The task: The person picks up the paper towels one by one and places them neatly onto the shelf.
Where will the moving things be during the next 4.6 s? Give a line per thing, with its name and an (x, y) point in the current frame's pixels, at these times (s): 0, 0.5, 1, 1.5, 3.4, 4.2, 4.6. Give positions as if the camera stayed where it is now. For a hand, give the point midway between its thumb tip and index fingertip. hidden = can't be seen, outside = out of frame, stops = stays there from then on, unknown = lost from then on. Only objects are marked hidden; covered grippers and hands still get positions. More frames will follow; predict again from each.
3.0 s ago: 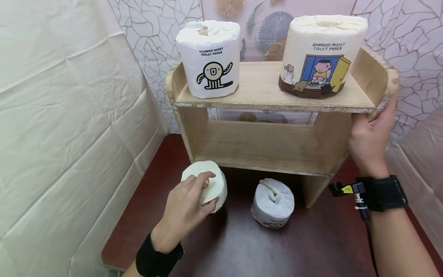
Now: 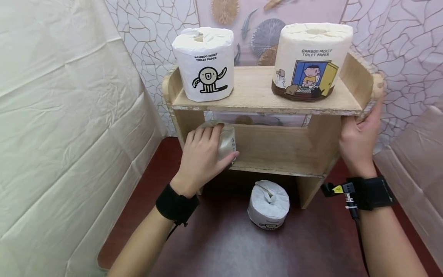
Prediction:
left hand: (234, 139) (232, 129) (235, 127) (234, 131) (230, 136) (226, 131) (223, 130)

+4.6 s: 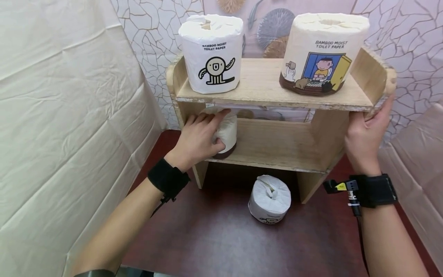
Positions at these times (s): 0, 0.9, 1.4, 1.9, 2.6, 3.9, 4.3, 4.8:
left hand: (227, 124) (237, 120) (239, 116) (238, 118) (236, 113) (234, 125) (232, 129) (231, 129)

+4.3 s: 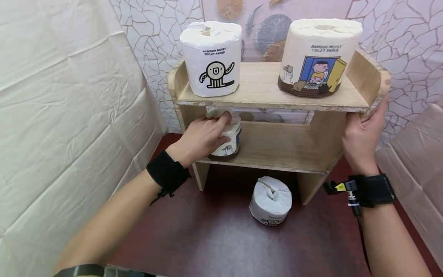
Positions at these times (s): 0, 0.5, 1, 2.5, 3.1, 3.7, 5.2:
left hand: (232, 131) (231, 131) (231, 132) (242, 117) (239, 119) (236, 124) (229, 127)

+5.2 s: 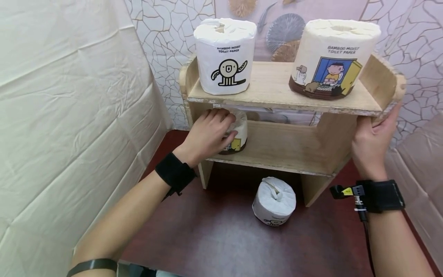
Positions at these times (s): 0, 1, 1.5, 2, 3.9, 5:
left hand: (238, 126) (217, 123) (207, 122) (199, 119) (206, 113) (206, 115)
right hand: (376, 92) (376, 92) (377, 93) (376, 93) (376, 94) (342, 154)

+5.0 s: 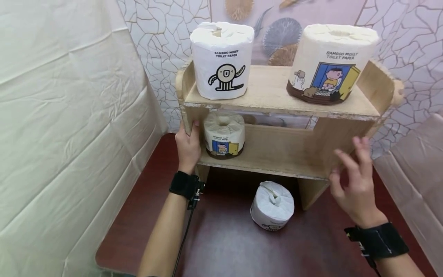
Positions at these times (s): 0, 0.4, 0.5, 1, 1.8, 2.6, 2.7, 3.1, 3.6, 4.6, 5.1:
white toilet paper roll with octopus wrapper: (272, 205) (272, 205) (272, 205) (272, 205) (272, 205) (272, 206) (271, 205) (276, 206) (279, 202) (290, 177) (294, 158)
right hand: (341, 159) (301, 186) (298, 192) (291, 201) (287, 208) (287, 211) (288, 211) (294, 212) (299, 211) (309, 185) (309, 168)

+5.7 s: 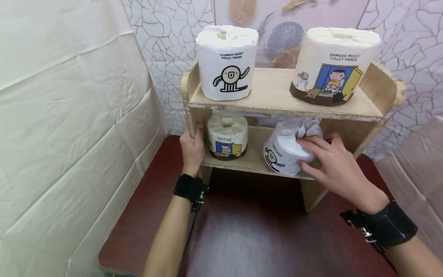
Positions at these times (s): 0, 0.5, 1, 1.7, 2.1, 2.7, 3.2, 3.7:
right hand: (302, 153) (299, 146) (297, 142) (311, 140) (303, 145) stops

